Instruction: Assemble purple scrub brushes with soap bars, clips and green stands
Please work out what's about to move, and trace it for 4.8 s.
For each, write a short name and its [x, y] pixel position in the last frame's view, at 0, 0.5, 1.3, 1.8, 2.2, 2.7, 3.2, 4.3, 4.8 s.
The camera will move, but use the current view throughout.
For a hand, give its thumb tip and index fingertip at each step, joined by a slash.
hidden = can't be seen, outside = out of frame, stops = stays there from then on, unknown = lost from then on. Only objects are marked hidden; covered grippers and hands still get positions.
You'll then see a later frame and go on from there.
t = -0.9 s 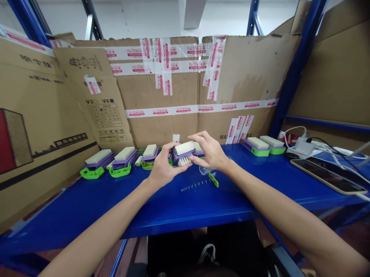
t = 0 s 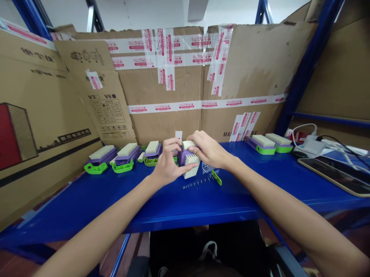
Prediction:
purple scrub brush with white bristles: [189, 163] [190, 164] [189, 166] [192, 161] [196, 162] [168, 141] [171, 143] [177, 152] [190, 166]
white soap bar with green end: [188, 145] [188, 146] [186, 146] [195, 136] [204, 130] [195, 158] [194, 167] [193, 168] hidden
green plate with metal spring: [216, 178] [216, 178] [216, 178] [216, 178] [216, 178] [216, 178] [216, 178] [211, 161] [207, 152]
left hand: [196, 165]/[181, 150] [195, 162]/[180, 152] [193, 159]/[176, 154] [197, 167]/[184, 143] [197, 173]/[192, 154] [174, 142]/[155, 137] [177, 142]/[161, 137] [181, 148]/[171, 140] [193, 162]/[187, 151]
right hand: [189, 148]/[186, 145] [184, 152]/[184, 148] [184, 149]/[182, 146] [195, 136]/[192, 136] [205, 126]/[203, 135] [190, 163]/[193, 160] [191, 174]/[191, 168] [203, 131]/[201, 139] [204, 126]/[198, 122]

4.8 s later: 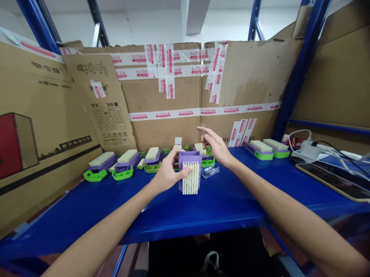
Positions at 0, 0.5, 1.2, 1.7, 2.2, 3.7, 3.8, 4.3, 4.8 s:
green plate with metal spring: [207, 158] [208, 157] [199, 141] [197, 150] [184, 158] [162, 137] [161, 137] [168, 133] [208, 118]
left hand: [193, 168]/[187, 158] [196, 170]/[191, 157] [191, 163]/[189, 152] [188, 158]/[189, 152] [191, 162]/[187, 151] [165, 142]/[161, 129] [167, 143]/[160, 132] [170, 146]/[162, 132] [196, 162]/[189, 145]
right hand: [203, 133]/[197, 129] [205, 132]/[202, 135] [202, 133]/[201, 133] [199, 138]/[200, 140] [192, 147]/[192, 143] [196, 142]/[196, 123] [194, 139]/[192, 120] [190, 142]/[187, 137] [190, 143]/[192, 145]

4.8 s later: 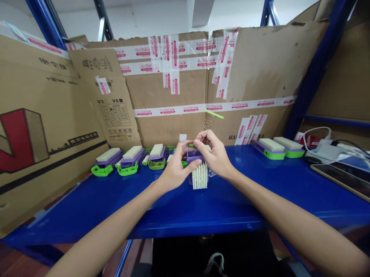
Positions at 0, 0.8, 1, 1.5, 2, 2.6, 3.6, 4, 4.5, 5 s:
green plate with metal spring: [214, 115] [195, 123] [194, 125] [189, 130] [199, 145] [198, 146] [190, 148] stops
left hand: [201, 161]/[194, 143] [193, 158]/[196, 143] [194, 159]/[196, 142] [192, 157]/[195, 145] [193, 158]/[197, 148] [186, 148]/[189, 148] [188, 149]/[188, 148] stops
right hand: [196, 141]/[197, 143] [192, 150]/[193, 151] [192, 151]/[194, 153] [194, 149]/[193, 143] [201, 137]/[200, 133] [201, 149]/[189, 146] [193, 147]/[192, 149] [194, 145]/[191, 145] [197, 145]/[193, 142] [195, 147]/[194, 146]

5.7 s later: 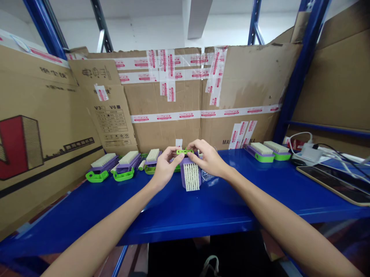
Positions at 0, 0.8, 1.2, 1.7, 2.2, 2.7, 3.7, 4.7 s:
right hand: [188, 154]/[188, 152] [192, 152]/[192, 150] [193, 152]/[191, 150] [195, 154]/[195, 153] [194, 154]/[193, 153] [196, 152]/[193, 148] [196, 154]/[193, 153] [194, 155]/[191, 153]

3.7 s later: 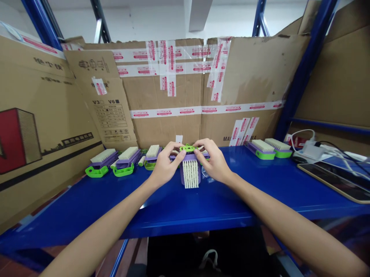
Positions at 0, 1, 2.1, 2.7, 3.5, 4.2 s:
left hand: [186, 150]/[186, 148] [184, 150]/[183, 150] [185, 152]/[185, 151] [185, 154]/[186, 152] [185, 154]/[186, 156] [184, 153]/[185, 152]
right hand: [197, 150]/[194, 149] [194, 151]/[191, 149] [195, 152]/[192, 150] [197, 152]/[194, 152] [193, 157]/[193, 157] [193, 157]/[192, 154]

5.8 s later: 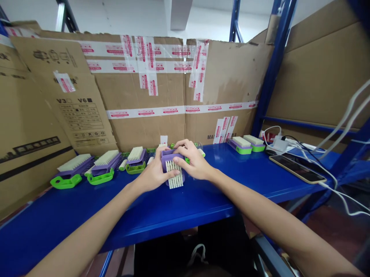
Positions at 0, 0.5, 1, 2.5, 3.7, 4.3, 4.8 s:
purple scrub brush with white bristles: [173, 170] [173, 170] [167, 156] [161, 156] [162, 155] [163, 156] [172, 165]
white soap bar with green end: hidden hidden hidden [179, 168] [180, 171] [180, 154] [186, 142]
green plate with metal spring: hidden hidden [164, 146] [157, 141] [159, 141] [160, 141] [173, 150]
left hand: [179, 170]/[171, 149] [180, 171]/[173, 154] [177, 163]/[161, 147] [166, 151]/[156, 146] [167, 152]/[157, 146] [168, 153]/[158, 147] [178, 164]/[172, 152]
right hand: [174, 160]/[173, 157] [174, 160]/[172, 157] [180, 155]/[178, 142] [176, 173]/[174, 164] [178, 176]/[175, 170] [178, 157]/[177, 153] [186, 144]/[185, 140]

